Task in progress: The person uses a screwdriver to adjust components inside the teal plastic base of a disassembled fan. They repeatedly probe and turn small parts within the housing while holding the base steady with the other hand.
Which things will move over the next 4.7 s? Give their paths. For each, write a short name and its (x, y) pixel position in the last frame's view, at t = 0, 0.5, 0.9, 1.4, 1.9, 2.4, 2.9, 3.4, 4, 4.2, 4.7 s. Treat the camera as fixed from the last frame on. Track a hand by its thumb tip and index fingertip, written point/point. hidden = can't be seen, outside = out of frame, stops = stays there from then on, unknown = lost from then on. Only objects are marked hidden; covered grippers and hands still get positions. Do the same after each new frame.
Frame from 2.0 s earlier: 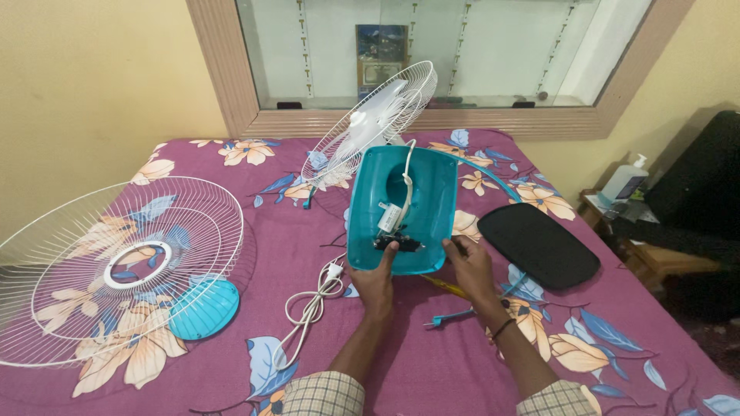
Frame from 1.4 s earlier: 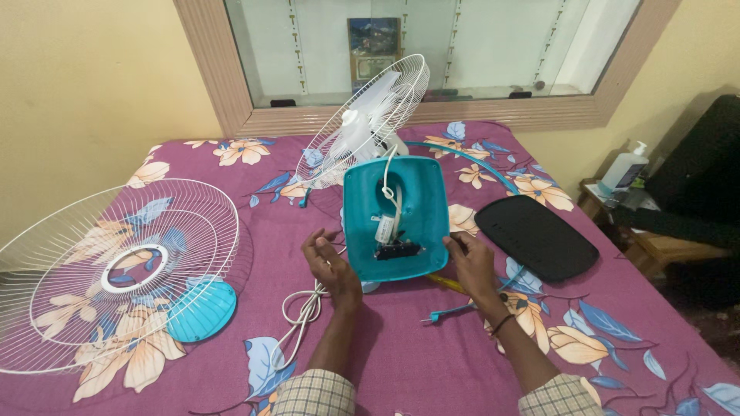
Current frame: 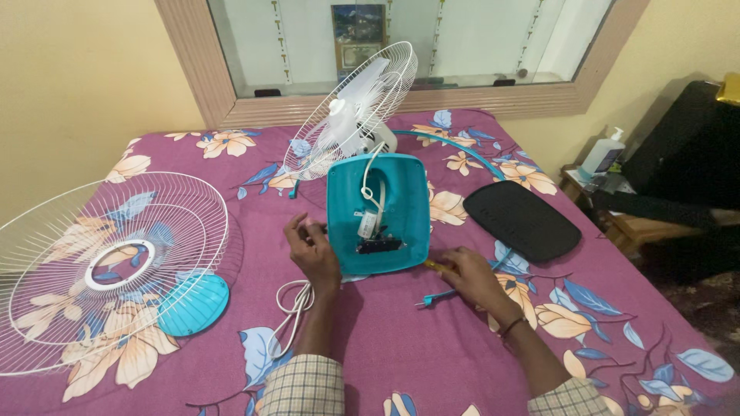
table fan with teal base: (377, 210) (377, 210) (377, 210) (377, 210) (381, 213) (386, 203) (391, 182) (380, 195) stops
yellow-handled screwdriver: (435, 266) (462, 236) (458, 230) (418, 248) (388, 268) (385, 258) (395, 242) (379, 252) (373, 264) stops
left hand: (311, 222)/(306, 214) (329, 228)/(322, 220) (371, 233)/(349, 224) (337, 221)/(317, 210) (353, 239)/(353, 236) (349, 230)/(357, 223) (360, 235)/(367, 220) (342, 235)/(355, 224) (349, 239)/(363, 227) stops
right hand: (440, 274)/(437, 259) (464, 246)/(470, 238) (457, 244)/(463, 233) (425, 263)/(424, 241) (398, 276)/(397, 262) (399, 268)/(400, 252) (409, 251)/(410, 233) (391, 259)/(393, 246) (387, 272)/(386, 254) stops

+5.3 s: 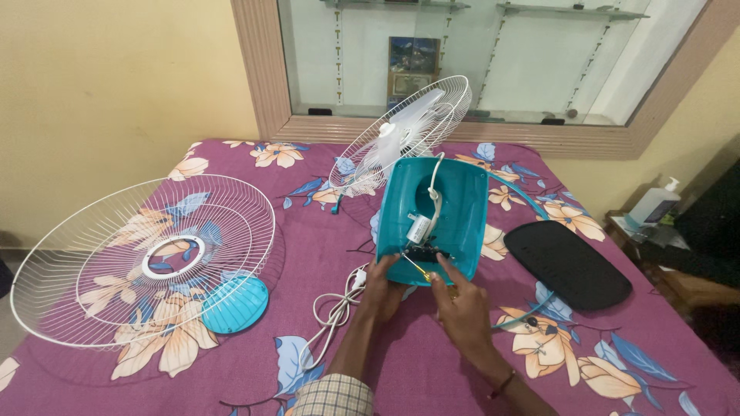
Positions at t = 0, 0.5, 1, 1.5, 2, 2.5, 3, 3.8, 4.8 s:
right hand: (435, 276)/(439, 260) (438, 282)/(437, 265) (431, 287)/(430, 270) (424, 288)/(424, 271) (436, 274)/(436, 276) (435, 284)/(435, 273) (437, 284)/(437, 272) (434, 289)/(434, 273) (444, 279)/(446, 269)

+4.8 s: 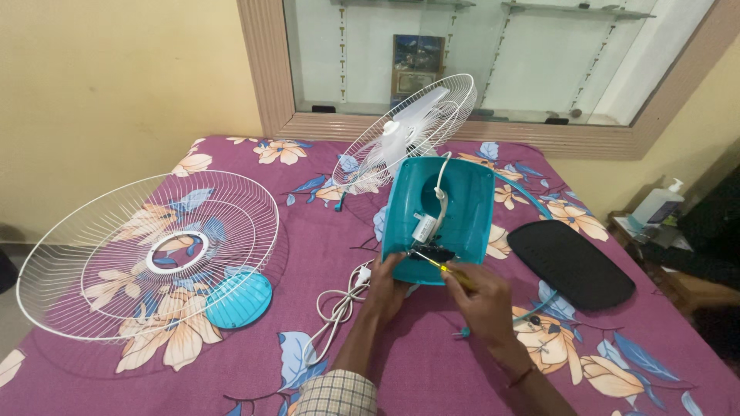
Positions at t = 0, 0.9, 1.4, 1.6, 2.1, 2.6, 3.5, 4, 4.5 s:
right hand: (447, 276)/(449, 267) (436, 275)/(438, 271) (453, 267)/(446, 274) (456, 266)/(455, 264) (443, 285)/(444, 274) (438, 287)/(438, 271) (442, 273)/(438, 281) (449, 274)/(451, 261) (443, 285)/(442, 269)

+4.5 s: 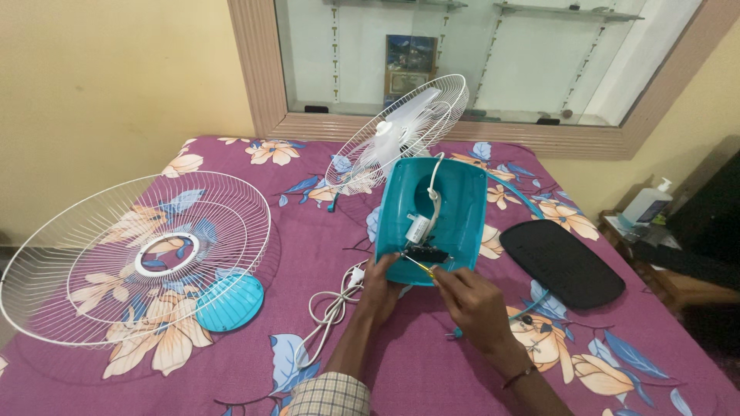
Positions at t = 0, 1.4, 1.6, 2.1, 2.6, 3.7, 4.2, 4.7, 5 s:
yellow-handled screwdriver: (430, 273) (429, 276) (429, 277) (443, 264) (435, 263) (430, 271) (428, 273) (425, 278) (431, 277)
right hand: (436, 286)/(435, 270) (433, 278)/(434, 278) (434, 277)/(425, 282) (447, 274)/(448, 263) (440, 275)/(437, 259) (434, 285)/(432, 270) (430, 285)/(433, 271) (423, 286)/(429, 281) (438, 276)/(429, 286)

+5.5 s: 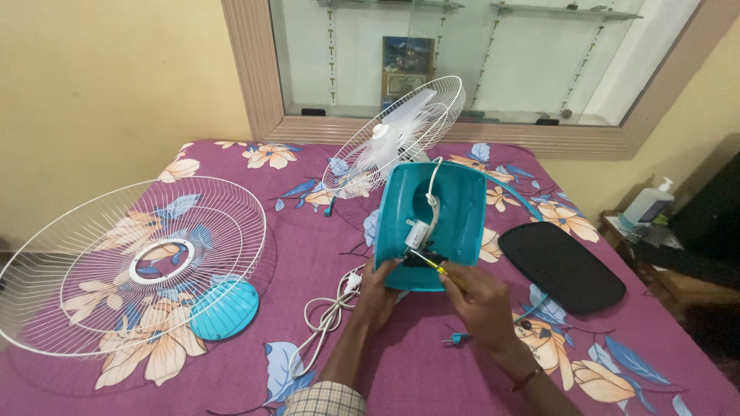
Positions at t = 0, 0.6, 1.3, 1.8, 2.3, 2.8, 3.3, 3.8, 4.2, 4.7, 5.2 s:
yellow-handled screwdriver: (441, 269) (429, 276) (424, 279) (436, 278) (441, 273) (427, 278) (430, 276) (427, 276) (433, 277) (436, 277) (451, 267)
left hand: (395, 259)/(398, 246) (391, 255)/(399, 242) (393, 256)/(399, 239) (394, 257)/(396, 239) (366, 247)/(401, 241) (366, 247)/(399, 243) (366, 248)/(397, 244) (370, 248)/(397, 239) (368, 247)/(400, 244) (375, 245)/(404, 246) (381, 241)/(410, 233)
right hand: (444, 279)/(445, 266) (434, 290)/(431, 273) (424, 283)/(429, 285) (442, 276)/(438, 283) (443, 282)/(443, 268) (433, 292)/(431, 275) (435, 287)/(435, 274) (426, 281)/(434, 285) (437, 274)/(436, 288) (440, 280)/(440, 276) (455, 279)/(459, 268)

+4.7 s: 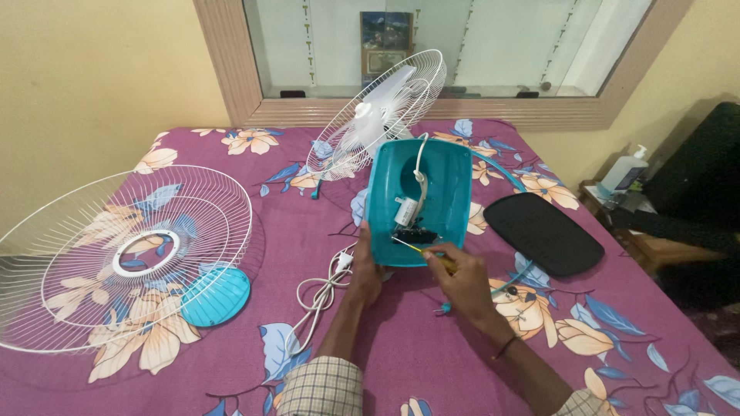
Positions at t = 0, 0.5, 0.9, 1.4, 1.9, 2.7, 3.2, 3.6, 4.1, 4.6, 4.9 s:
table fan with teal base: (419, 199) (424, 194) (427, 186) stops
yellow-handled screwdriver: (424, 253) (438, 242) (438, 240) (434, 242) (429, 243) (433, 247) (437, 238) (427, 235) (424, 234) (421, 242) (426, 244)
left hand: (361, 225)/(391, 225) (367, 220)/(396, 211) stops
right hand: (428, 256)/(428, 252) (443, 253)/(446, 243) (445, 251)/(444, 240) (441, 254)/(440, 241) (434, 256)/(435, 243) (442, 246)/(433, 260) (444, 250)/(441, 236) (446, 251)/(432, 234) (441, 250)/(430, 232) (424, 246)/(429, 243) (429, 245)/(430, 244)

